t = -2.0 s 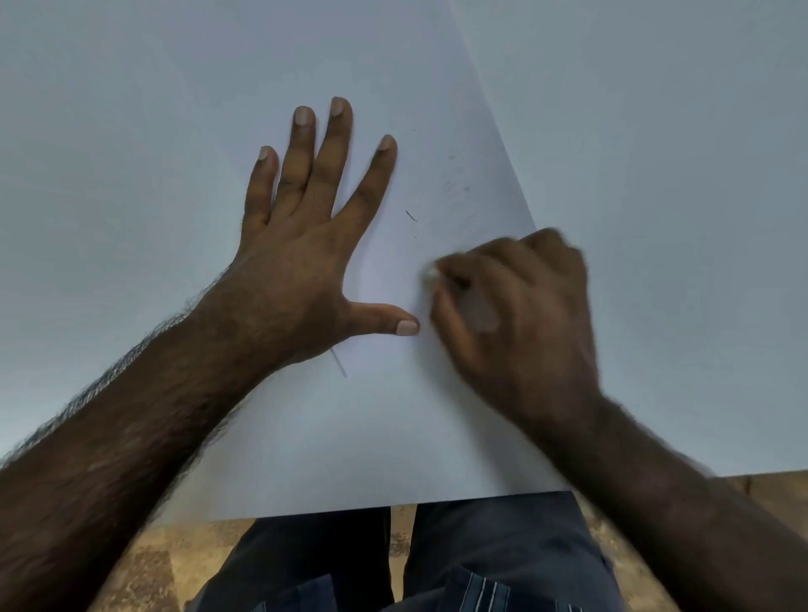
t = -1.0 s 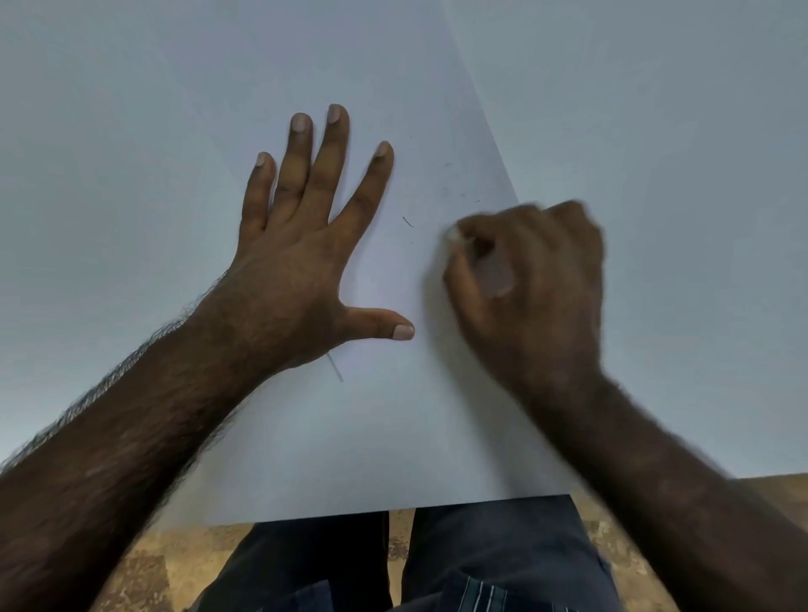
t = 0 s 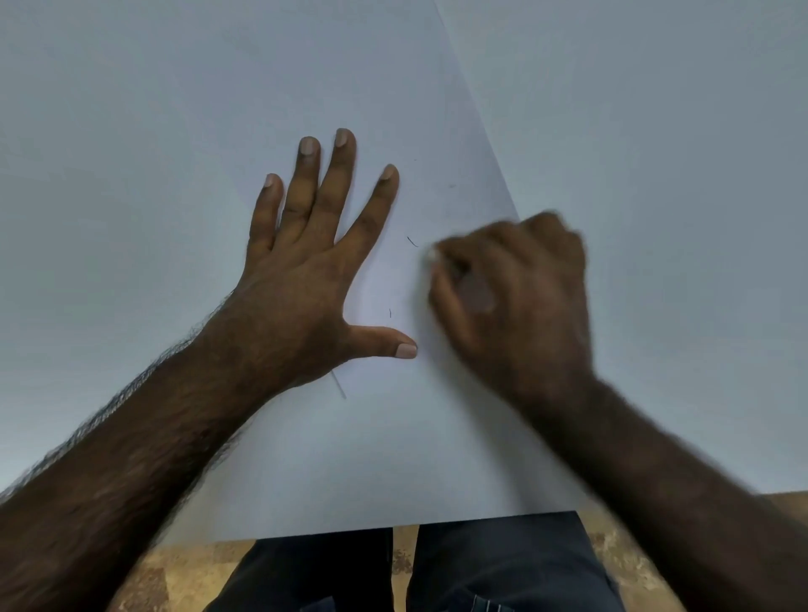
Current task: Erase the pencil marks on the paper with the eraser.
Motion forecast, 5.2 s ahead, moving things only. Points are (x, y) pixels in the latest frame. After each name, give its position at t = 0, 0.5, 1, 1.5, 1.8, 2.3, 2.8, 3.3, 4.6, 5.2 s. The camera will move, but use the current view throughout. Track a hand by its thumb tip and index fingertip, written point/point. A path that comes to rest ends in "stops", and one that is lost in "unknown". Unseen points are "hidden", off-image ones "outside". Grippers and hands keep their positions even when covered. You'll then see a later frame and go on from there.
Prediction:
small white eraser: (433, 257) (481, 207) (484, 194) (440, 228) (476, 178) (448, 198) (404, 266) (394, 247) (484, 272) (482, 240)
left hand: (427, 344)/(384, 164) (442, 315)/(392, 158) (435, 311)/(403, 141) (434, 303)/(391, 138) (434, 309)/(379, 133) (438, 305)/(376, 134) (439, 301)/(378, 139) (436, 292)/(375, 139) (448, 324)/(390, 131) (455, 326)/(400, 137)
right hand: (447, 263)/(451, 260) (494, 210)/(495, 201) (499, 192)/(497, 189) (447, 238)/(448, 231) (488, 175)/(486, 176) (455, 204)/(454, 200) (410, 268)/(411, 257) (399, 251)/(400, 239) (498, 281)/(502, 268) (492, 248)/(493, 242)

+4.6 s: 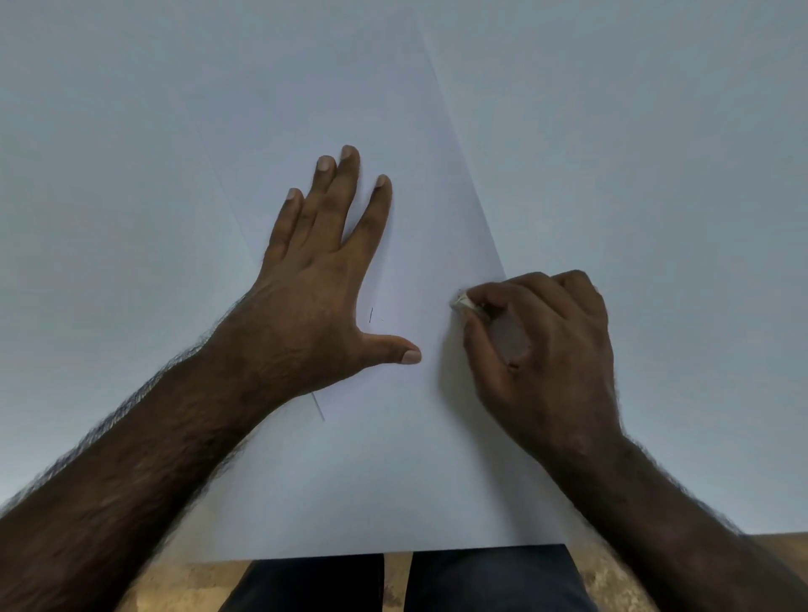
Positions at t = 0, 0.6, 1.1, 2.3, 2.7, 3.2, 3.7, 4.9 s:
small white eraser: (466, 303) (465, 272) (415, 323) (424, 243) (438, 174) (438, 329) (456, 315) (395, 298)
left hand: (428, 352)/(381, 169) (435, 354)/(390, 176) (439, 351)/(390, 179) (433, 352)/(376, 169) (433, 351)/(377, 167) (438, 350)/(384, 170) (437, 352)/(389, 172) (369, 291)/(398, 271)
right hand: (479, 312)/(484, 300) (474, 281)/(476, 275) (419, 327)/(426, 313) (438, 250)/(438, 244) (447, 168)/(450, 167) (450, 341)/(454, 325) (469, 321)/(471, 311) (393, 308)/(388, 291)

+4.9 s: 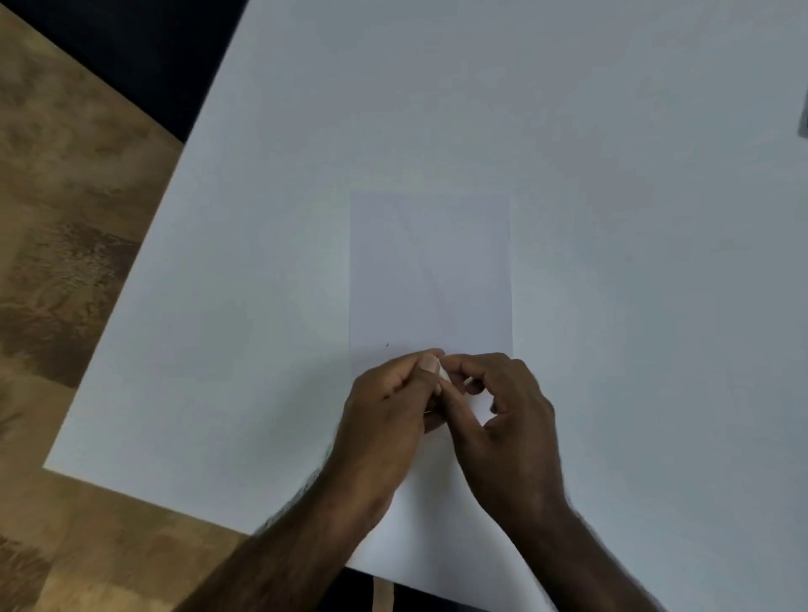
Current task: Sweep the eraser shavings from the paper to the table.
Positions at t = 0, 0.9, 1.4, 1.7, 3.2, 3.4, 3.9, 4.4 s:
small white eraser: (443, 374) (482, 384) (454, 393) (447, 394) (446, 402) (443, 402) (474, 379) (454, 368)
left hand: (429, 364)/(448, 356) (383, 368)/(387, 343) (448, 386)/(455, 388) (435, 378)/(436, 413) (432, 386)/(442, 365) (433, 393)/(428, 357) (401, 393)/(407, 350) (439, 351)/(442, 337)
right hand: (442, 380)/(440, 367) (487, 392)/(493, 384) (454, 401)/(458, 391) (452, 403)/(452, 392) (435, 414)/(437, 397) (437, 412)/(438, 398) (472, 392)/(481, 364) (469, 373)/(460, 356)

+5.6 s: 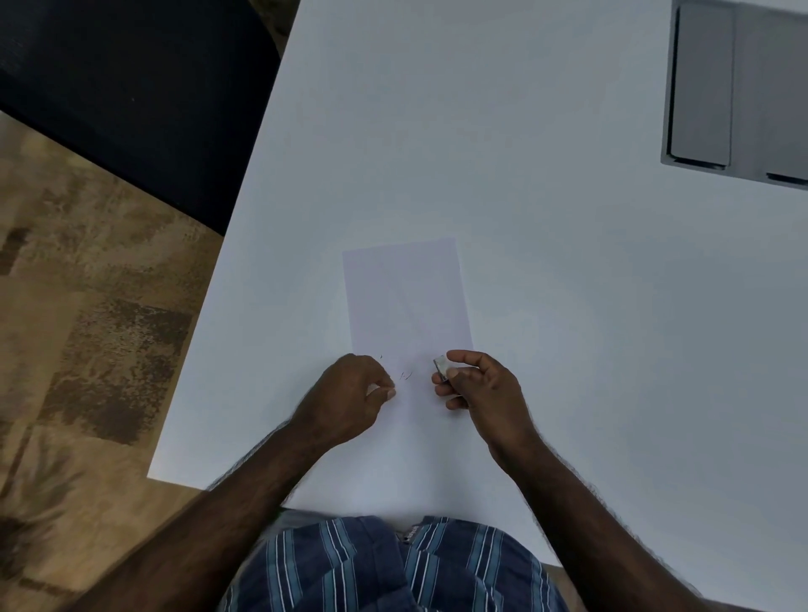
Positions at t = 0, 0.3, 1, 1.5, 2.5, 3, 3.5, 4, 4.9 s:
small white eraser: (443, 366) (431, 369) (334, 279) (328, 262) (325, 270) stops
sheet of white paper: (409, 331) (409, 331) (409, 329) (423, 320) (433, 310) (433, 310) (433, 310) (433, 310) (443, 310)
dark eraser shavings: (407, 375) (407, 375) (407, 375) (407, 375) (388, 336) (375, 381) (383, 398) (347, 380) (343, 385)
left hand: (391, 388)/(388, 386) (397, 369)/(395, 365) (323, 275)/(326, 273) (325, 255)/(320, 270) (396, 311)/(405, 290) (395, 313)/(404, 292) (395, 313)/(404, 293) (391, 315)/(400, 294) (404, 299)/(421, 276)
right hand: (453, 370)/(449, 358) (438, 373)/(441, 360) (430, 348)/(435, 317) (441, 341)/(453, 316) (357, 435)/(385, 369) (364, 390)/(402, 331) (407, 359)/(454, 318) (341, 431)/(370, 368) (342, 453)/(378, 387)

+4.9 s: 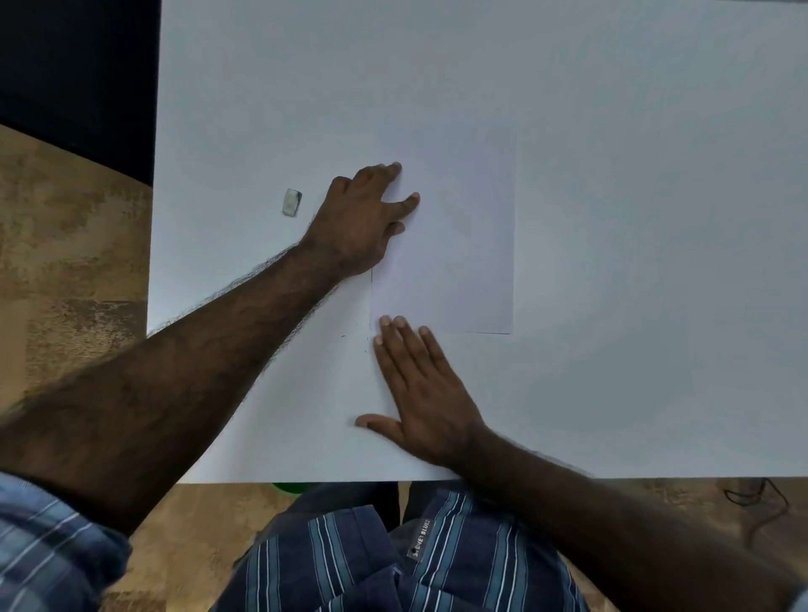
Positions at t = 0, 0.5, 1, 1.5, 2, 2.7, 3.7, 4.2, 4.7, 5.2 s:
dark eraser shavings: (345, 337) (344, 336) (367, 366) stops
left hand: (396, 221)/(412, 190) (399, 214)/(412, 182) (401, 215)/(413, 183) (372, 213)/(375, 182) (415, 233)/(442, 193) (415, 234)/(439, 197) (415, 233)/(439, 198) (356, 234)/(357, 198) (314, 411)/(293, 378) (261, 560)/(232, 530)
right hand: (360, 412)/(386, 331) (351, 426)/(366, 346) (343, 385)/(355, 299) (376, 326)/(404, 256) (456, 278)/(498, 213) (442, 311)/(488, 246) (349, 420)/(362, 343) (399, 391)/(401, 342) (380, 467)/(364, 415) (315, 567)/(280, 524)

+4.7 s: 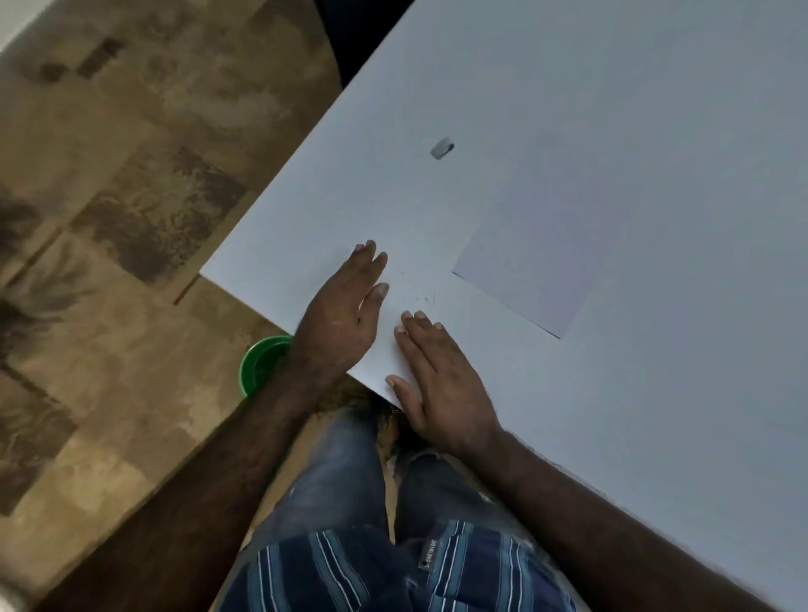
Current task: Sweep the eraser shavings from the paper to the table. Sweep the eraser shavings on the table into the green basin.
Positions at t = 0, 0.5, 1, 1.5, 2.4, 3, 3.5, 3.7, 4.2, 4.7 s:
dark eraser shavings: (428, 299) (428, 299) (428, 299) (428, 299) (428, 299) (428, 299) (428, 299) (428, 299) (421, 297) (401, 312)
green plastic basin: (268, 367) (268, 367) (268, 367) (268, 367) (273, 375) (261, 411) (226, 439) (239, 437) (286, 429) (317, 427)
left hand: (384, 285)/(381, 255) (260, 378)/(251, 344) (210, 430)/(193, 397) (255, 410)/(227, 385) (269, 407)/(231, 393) (226, 422)/(219, 428) (178, 452)/(185, 450) (182, 447)/(190, 447) (235, 419)/(238, 418) (264, 415)/(268, 411)
right hand: (394, 370)/(406, 324) (291, 416)/(289, 364) (250, 421)/(249, 377) (285, 402)/(269, 371) (296, 376)/(307, 358) (296, 415)/(302, 396) (283, 451)/(293, 411) (305, 422)/(314, 387) (389, 339)/(443, 291) (389, 326)/(425, 274)

